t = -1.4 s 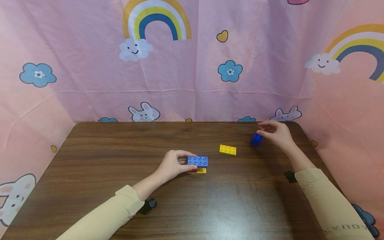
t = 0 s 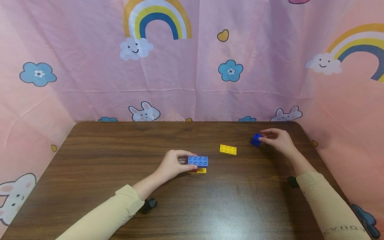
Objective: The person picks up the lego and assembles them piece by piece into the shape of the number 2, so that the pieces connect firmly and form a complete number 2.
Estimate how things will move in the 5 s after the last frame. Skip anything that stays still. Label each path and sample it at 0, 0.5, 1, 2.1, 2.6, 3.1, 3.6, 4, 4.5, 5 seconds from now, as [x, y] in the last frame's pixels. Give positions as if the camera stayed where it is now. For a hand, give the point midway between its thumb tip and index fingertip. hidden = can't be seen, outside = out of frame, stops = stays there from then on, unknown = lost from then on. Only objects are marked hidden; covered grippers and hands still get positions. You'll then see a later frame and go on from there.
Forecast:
dark blue square brick: [256, 140] [257, 140] [257, 139] [254, 135] [249, 134] [243, 135] [235, 136] [229, 138] [220, 144] [212, 147]
right hand: [254, 135] [252, 138] [252, 139] [250, 133] [243, 132] [237, 132] [229, 133] [222, 136] [214, 142] [205, 146]

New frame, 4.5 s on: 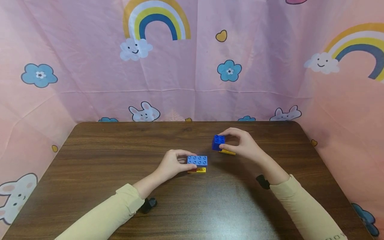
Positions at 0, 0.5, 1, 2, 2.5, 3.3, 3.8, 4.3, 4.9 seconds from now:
dark blue square brick: [218, 143] [211, 147] [206, 153] [204, 156] stops
right hand: [213, 141] [204, 146] [201, 152] [198, 155] [197, 156] [196, 157] stops

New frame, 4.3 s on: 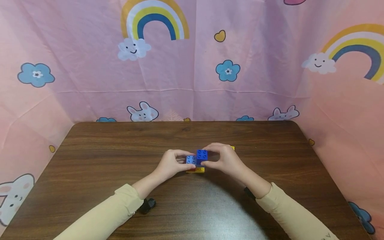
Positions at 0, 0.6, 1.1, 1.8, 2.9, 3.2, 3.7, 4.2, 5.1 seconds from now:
left hand: [188, 161] [188, 160] [188, 160] [188, 161] [189, 160] [189, 158] [193, 156] stops

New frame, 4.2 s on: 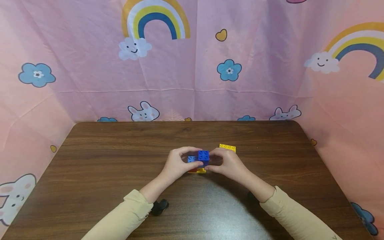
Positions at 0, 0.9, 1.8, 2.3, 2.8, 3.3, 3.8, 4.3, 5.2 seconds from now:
right hand: [199, 163] [201, 162] [212, 148] [216, 143] [221, 142] [223, 145] [224, 147] stops

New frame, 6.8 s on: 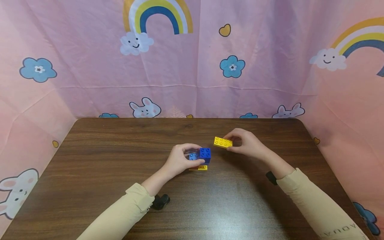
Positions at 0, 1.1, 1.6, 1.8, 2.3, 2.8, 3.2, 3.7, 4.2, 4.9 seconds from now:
flat yellow lego plate: [223, 143] [213, 143] [205, 146] [203, 147] [200, 151] stops
right hand: [220, 144] [209, 145] [202, 149] [200, 149] [197, 152] stops

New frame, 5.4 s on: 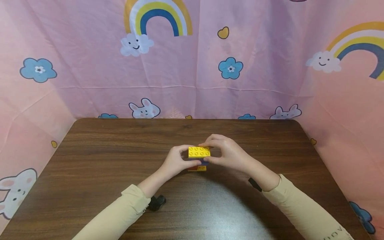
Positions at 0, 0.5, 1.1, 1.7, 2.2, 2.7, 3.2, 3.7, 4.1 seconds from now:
dark blue square brick: [204, 161] [204, 161] [204, 161] [204, 160] [205, 157] [205, 152] [205, 147] [205, 144] [205, 142]
flat yellow lego plate: [199, 152] [199, 152] [199, 152] [199, 152] [199, 149] [200, 143] [200, 139] [200, 137] [201, 135]
light blue, red and yellow lego stack: [199, 167] [199, 167] [199, 167] [198, 165] [198, 165] [198, 163] [199, 161] [199, 158] [199, 156]
left hand: [194, 155] [186, 157] [183, 160] [182, 160] [182, 159] [183, 158] [183, 155] [184, 154] [185, 153]
right hand: [196, 154] [197, 154] [201, 158] [202, 159] [202, 159] [202, 156] [203, 154] [202, 151] [203, 151]

